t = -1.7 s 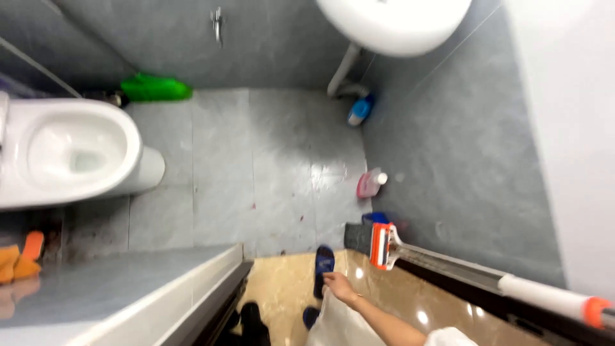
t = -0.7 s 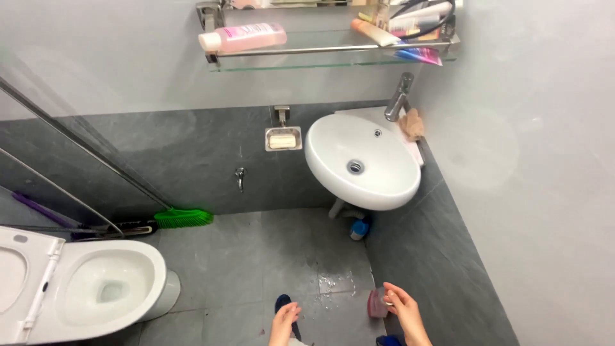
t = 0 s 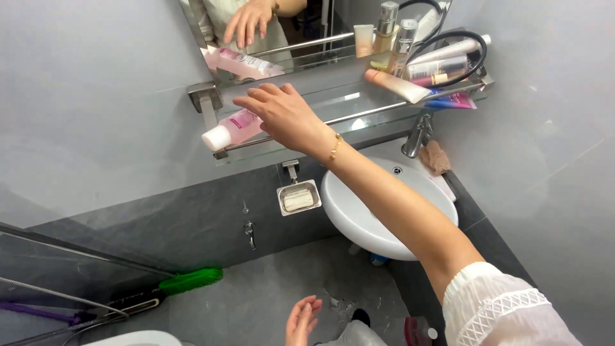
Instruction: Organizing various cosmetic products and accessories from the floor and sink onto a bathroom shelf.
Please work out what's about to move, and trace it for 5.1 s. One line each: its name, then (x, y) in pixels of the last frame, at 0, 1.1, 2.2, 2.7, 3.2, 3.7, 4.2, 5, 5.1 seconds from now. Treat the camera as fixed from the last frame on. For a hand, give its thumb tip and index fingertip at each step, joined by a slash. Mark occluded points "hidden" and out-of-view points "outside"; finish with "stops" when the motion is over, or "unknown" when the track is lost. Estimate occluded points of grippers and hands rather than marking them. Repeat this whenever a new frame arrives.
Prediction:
pink toner bottle with white cap: (236, 128) (254, 85) (344, 156) (370, 194) (358, 208) (356, 204) (361, 189) (355, 194) (352, 196)
glass foundation bottle with silver cap: (401, 48) (401, 48) (403, 47) (397, 183) (381, 201) (378, 199) (381, 184) (376, 190) (375, 195)
peach tube with pink cap: (397, 86) (397, 86) (397, 86) (397, 86) (397, 86) (387, 85) (387, 157) (365, 206) (364, 211)
left hand: (306, 305)/(314, 300) (308, 160)/(278, 142) (351, 159)/(367, 151) (366, 192)/(408, 192) (351, 207)/(390, 201) (345, 197)/(382, 193) (346, 181)/(376, 175) (355, 191)/(374, 186) (354, 195)/(373, 191)
right hand: (267, 121)/(240, 104) (273, 108)/(260, 73) (403, 43)/(413, 31) (400, 169)/(393, 158) (384, 149)/(382, 144) (384, 94)/(397, 85) (386, 159)/(391, 143) (472, 96)/(472, 69) (467, 88)/(469, 73)

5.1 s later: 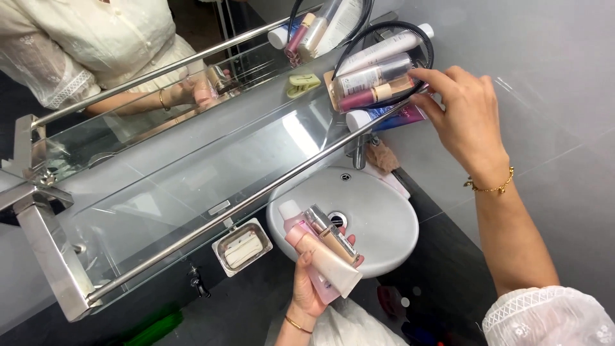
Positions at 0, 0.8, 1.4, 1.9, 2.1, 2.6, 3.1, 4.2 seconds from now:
pink toner bottle with white cap: (306, 246) (311, 240) (295, 263) (305, 259) (303, 259) (304, 249) (306, 241) (306, 243)
glass foundation bottle with silver cap: (332, 236) (339, 242) (324, 261) (332, 260) (332, 261) (332, 251) (332, 239) (323, 224)
peach tube with pink cap: (325, 260) (326, 266) (308, 286) (316, 285) (315, 285) (321, 276) (321, 264) (321, 245)
thin black headband: (386, 65) (388, 207) (344, 209) stops
white cosmetic tube: (384, 50) (384, 50) (384, 50) (384, 50) (379, 50) (422, 52) (378, 227) (345, 217)
left hand: (309, 252)/(327, 226) (311, 258)/(333, 227) (292, 282)/(318, 245) (299, 279)/(327, 246) (299, 280)/(327, 247) (305, 269)/(329, 236) (309, 256)/(334, 233) (317, 230)/(329, 224)
right hand: (415, 95)/(414, 75) (420, 224)/(408, 238) (375, 189)/(374, 182) (409, 66)/(397, 39) (421, 53)/(393, 27) (447, 70)/(453, 56) (398, 245)/(385, 249) (355, 225)/(355, 222)

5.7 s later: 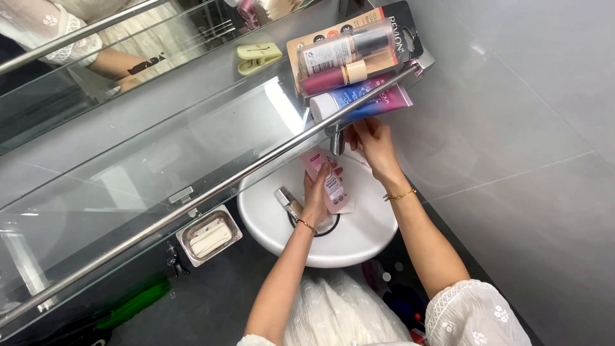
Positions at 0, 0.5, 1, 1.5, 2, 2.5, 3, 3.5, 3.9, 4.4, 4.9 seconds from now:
pink toner bottle with white cap: (327, 181) (324, 177) (314, 170) (319, 181) (323, 171) (320, 172) (323, 174) (323, 172) (324, 176) (325, 176) (315, 169)
small beige cloth: (357, 140) (357, 140) (325, 169) (333, 181) (336, 178) (332, 164) (334, 168) (335, 172) (345, 192) (341, 187) hidden
left hand: (328, 163)/(323, 160) (302, 157)/(315, 158) (295, 177)/(312, 172) (295, 167)/(306, 171) (307, 167)/(307, 169) (327, 155)/(321, 160) (321, 157)/(322, 160) (306, 162)/(312, 162) (289, 163)/(301, 164) (311, 157)/(308, 158) (314, 168)/(308, 171)
right hand: (356, 119)/(343, 130) (342, 163)/(345, 151) (318, 183)/(314, 167) (327, 179)/(327, 168) (326, 182)/(331, 167) (325, 162)/(318, 159) (329, 169)/(327, 165) (328, 180)/(325, 176) (338, 202)/(340, 192) (332, 188)/(337, 170) (319, 175)/(312, 159)

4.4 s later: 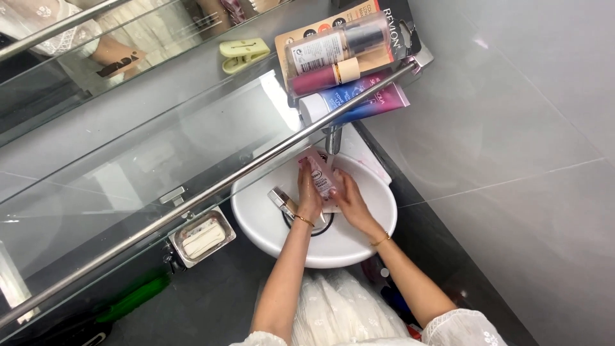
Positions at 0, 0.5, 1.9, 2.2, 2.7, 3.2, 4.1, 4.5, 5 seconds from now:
pink toner bottle with white cap: (321, 176) (309, 170) (325, 181) (356, 172) (367, 133) (360, 136) (373, 132) stops
peach tube with pink cap: (310, 208) (310, 208) (310, 208) (310, 208) (310, 208) (310, 196) (318, 168) (322, 163) (324, 163)
small beige cloth: (336, 188) hidden (351, 197) stops
left hand: (306, 156)/(305, 156) (309, 168)/(304, 170) (333, 179)/(325, 169) (335, 172)/(325, 162) (339, 131)/(327, 120) (327, 201)/(300, 196) (326, 161)/(316, 155) (331, 158)/(318, 150) (334, 158)/(322, 153)
right hand: (328, 188)/(334, 169) (315, 174)/(307, 158) (331, 188)/(343, 155) (348, 187)/(362, 173) (367, 145)/(388, 127) (355, 138)/(383, 126) (361, 140)/(354, 130) (357, 124)/(350, 118) (362, 143)/(352, 140)

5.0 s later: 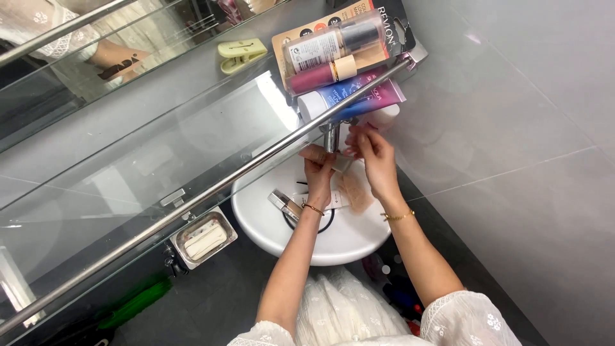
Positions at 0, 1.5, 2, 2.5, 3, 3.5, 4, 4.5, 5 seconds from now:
peach tube with pink cap: (325, 159) (320, 160) (311, 157) (320, 156) (308, 153) (281, 158) hidden hidden hidden
small beige cloth: (355, 190) (334, 178) (324, 169) (339, 191) (334, 189) stops
left hand: (334, 154)/(322, 150) (330, 151)/(324, 141) (317, 146)/(325, 149) (336, 146)/(330, 140) (333, 151)/(325, 147) (296, 154)/(294, 153) (300, 155)/(297, 153) (320, 156)/(315, 152) (310, 179)/(306, 172)
right hand: (361, 137)/(351, 135) (336, 157)/(335, 153) (331, 162)/(327, 157) (351, 180)/(354, 163) (331, 151)/(332, 152) (319, 165)/(314, 162) (325, 168)/(319, 165) (330, 170)/(325, 165) (327, 193)/(323, 184)

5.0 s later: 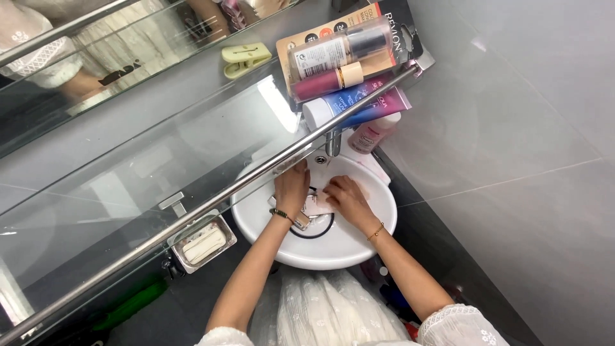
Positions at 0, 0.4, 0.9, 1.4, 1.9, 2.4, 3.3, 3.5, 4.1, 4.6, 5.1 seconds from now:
glass foundation bottle with silver cap: (299, 219) (299, 219) (299, 219) (299, 219) (299, 219) (299, 219) (299, 219) (299, 219) (299, 219) (318, 209) (312, 188)
white cosmetic tube: (318, 204) (325, 209) (330, 191) (333, 194) (331, 209) (326, 192) (323, 176) (322, 176) hidden hidden hidden
small beige cloth: (344, 195) (344, 195) (335, 213) (342, 197) (340, 179) (333, 195) (352, 202) stops
left hand: (311, 184)/(306, 177) (316, 219)/(316, 200) (331, 190)/(320, 172) (339, 190)/(328, 165) (316, 153)/(308, 156) (305, 158)/(324, 155) (322, 160)/(317, 160) (329, 158)/(325, 156) (315, 151)/(316, 147) (314, 146)/(312, 139) (306, 174)/(286, 164)
right hand: (329, 199)/(324, 190) (328, 196)/(328, 188) (341, 210)/(336, 199) (326, 167)/(333, 158) (343, 164)/(341, 156) (335, 205)/(330, 185) (330, 165)/(325, 168) (328, 174)/(326, 174) (327, 205)/(325, 197) (314, 216)/(313, 203) (312, 200)/(316, 186)

